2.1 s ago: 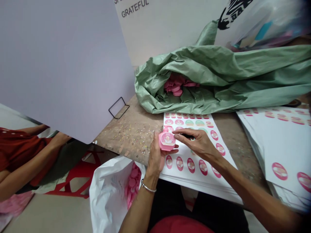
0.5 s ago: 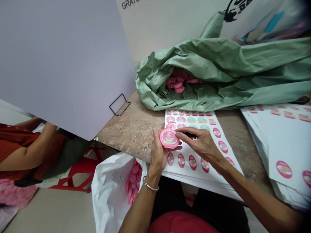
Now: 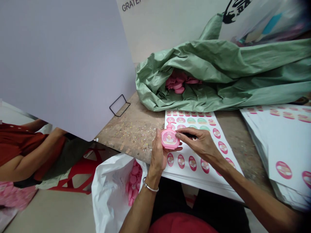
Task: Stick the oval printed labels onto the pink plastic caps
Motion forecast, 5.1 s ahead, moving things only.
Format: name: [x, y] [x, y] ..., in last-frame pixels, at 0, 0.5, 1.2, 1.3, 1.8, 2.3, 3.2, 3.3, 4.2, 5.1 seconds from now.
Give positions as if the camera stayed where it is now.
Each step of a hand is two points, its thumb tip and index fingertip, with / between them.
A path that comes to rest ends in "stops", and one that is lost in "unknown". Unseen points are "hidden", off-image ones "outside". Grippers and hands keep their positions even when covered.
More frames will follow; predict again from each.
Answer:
pink plastic cap: [170, 138] [170, 140] [186, 173] [193, 180] [194, 163] [168, 140] [183, 142] stops
black tweezers: [190, 135] [188, 131] [222, 177] [232, 187] [232, 163] [179, 135] [201, 138] [200, 137] stops
oval printed label: [170, 138] [169, 139] [186, 173] [193, 180] [194, 163] [168, 140] [184, 142] stops
left hand: [158, 129]/[172, 131] [162, 132]/[168, 130] [168, 160]/[184, 151] [175, 166]/[192, 156] [178, 146]/[199, 146] [158, 130]/[167, 130] [170, 130]/[188, 131] [170, 130]/[187, 129] [168, 130]/[184, 129] [168, 129]/[182, 128]
right hand: [176, 135]/[175, 133] [179, 134]/[185, 124] [217, 179]/[213, 172] [224, 187]/[219, 181] [215, 167]/[214, 153] [170, 135]/[171, 138] [188, 139]/[192, 138] [186, 139]/[190, 138] [185, 138]/[189, 138] [186, 137]/[189, 136]

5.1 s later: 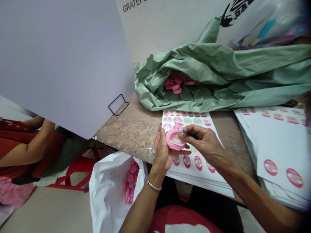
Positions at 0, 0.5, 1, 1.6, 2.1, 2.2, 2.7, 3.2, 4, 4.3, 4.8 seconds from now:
black tweezers: [190, 134] [189, 136] [189, 137] [205, 125] [203, 128] [202, 127] [198, 132] [195, 134] [188, 135] [188, 133] [189, 136]
left hand: [163, 128]/[177, 127] [163, 129]/[176, 127] [164, 128]/[179, 129] [179, 140]/[179, 132] [178, 143]/[178, 132] [180, 144]/[178, 131] [170, 134]/[175, 129] [165, 132]/[174, 129] [167, 131]/[174, 128] [167, 132]/[175, 131] [163, 131]/[175, 131]
right hand: [179, 135]/[182, 134] [177, 137]/[182, 137] [181, 138]/[182, 136] [195, 123]/[199, 111] [193, 126]/[190, 124] [191, 127]/[188, 124] [186, 132]/[184, 128] [182, 132]/[180, 133] [177, 136]/[179, 138] stops

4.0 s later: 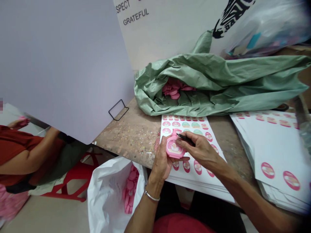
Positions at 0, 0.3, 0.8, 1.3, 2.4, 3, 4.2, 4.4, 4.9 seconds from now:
left hand: [166, 135]/[173, 132] [165, 136]/[173, 135] [162, 135]/[174, 136] [159, 135]/[173, 134] [159, 136]/[175, 137] [158, 136]/[174, 136] [165, 138]/[177, 137] stops

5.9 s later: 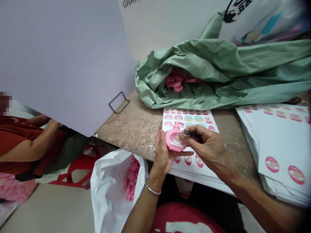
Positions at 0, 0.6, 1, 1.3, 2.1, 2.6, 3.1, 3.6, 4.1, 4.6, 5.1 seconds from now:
black tweezers: [193, 135] [193, 135] [193, 134] [193, 134] [191, 135] [191, 134] [190, 136] [189, 136] [182, 137] [200, 136] [186, 138]
oval printed label: [177, 139] [177, 139] [177, 139] [176, 139] [174, 139] [174, 139] [174, 140] [173, 140] [171, 139] stops
left hand: [162, 129]/[172, 125] [162, 129]/[174, 126] [162, 129]/[173, 126] [162, 129]/[175, 127] [162, 130]/[173, 126] [161, 129]/[174, 127] [162, 130]/[173, 126] [163, 132]/[177, 130] [176, 140]/[175, 133] [162, 134]/[174, 134] [160, 131]/[171, 127]
right hand: [180, 135]/[182, 135] [179, 135]/[183, 135] [179, 136]/[182, 134] [180, 136]/[182, 134] [176, 139]/[181, 134] [175, 140]/[181, 135] [176, 138]/[181, 135] [175, 139]/[179, 136] [178, 139]/[175, 138] [189, 134]/[186, 132] [176, 139]/[176, 138]

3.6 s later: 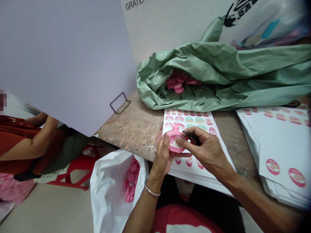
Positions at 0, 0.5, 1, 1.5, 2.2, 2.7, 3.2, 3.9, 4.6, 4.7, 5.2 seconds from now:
black tweezers: [191, 137] [183, 138] [202, 137] [188, 139] [187, 135] [190, 137] [186, 140] [186, 141] [185, 142] [187, 142] [191, 140]
left hand: [165, 133]/[178, 131] [178, 141]/[177, 134] [164, 134]/[175, 135] [162, 132]/[172, 128] [166, 132]/[174, 131] [165, 132]/[174, 131] [163, 131]/[173, 131] [162, 131]/[172, 129] [175, 142]/[169, 130] [175, 143]/[170, 131] [163, 135]/[173, 131]
right hand: [177, 139]/[181, 137] [180, 140]/[177, 138] [191, 135]/[188, 133] [178, 140]/[178, 139] [176, 138]/[180, 141] [177, 138]/[182, 136] [175, 141]/[180, 139] [175, 141]/[179, 139] [182, 144]/[177, 141] [182, 143]/[178, 142] [178, 140]/[178, 141]

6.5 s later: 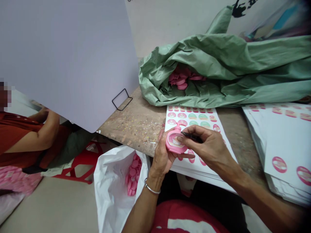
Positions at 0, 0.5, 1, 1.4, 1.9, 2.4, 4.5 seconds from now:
left hand: [166, 131]/[177, 128] [166, 131]/[177, 127] [165, 131]/[177, 127] [166, 130]/[177, 127] [165, 130]/[176, 126] [170, 132]/[176, 126] [179, 84]/[181, 87]
right hand: [176, 136]/[182, 136] [177, 137]/[182, 135] [178, 137]/[182, 136] [179, 137]/[183, 136] [179, 136]/[184, 137] [180, 136]/[184, 137] [199, 61]/[199, 57]

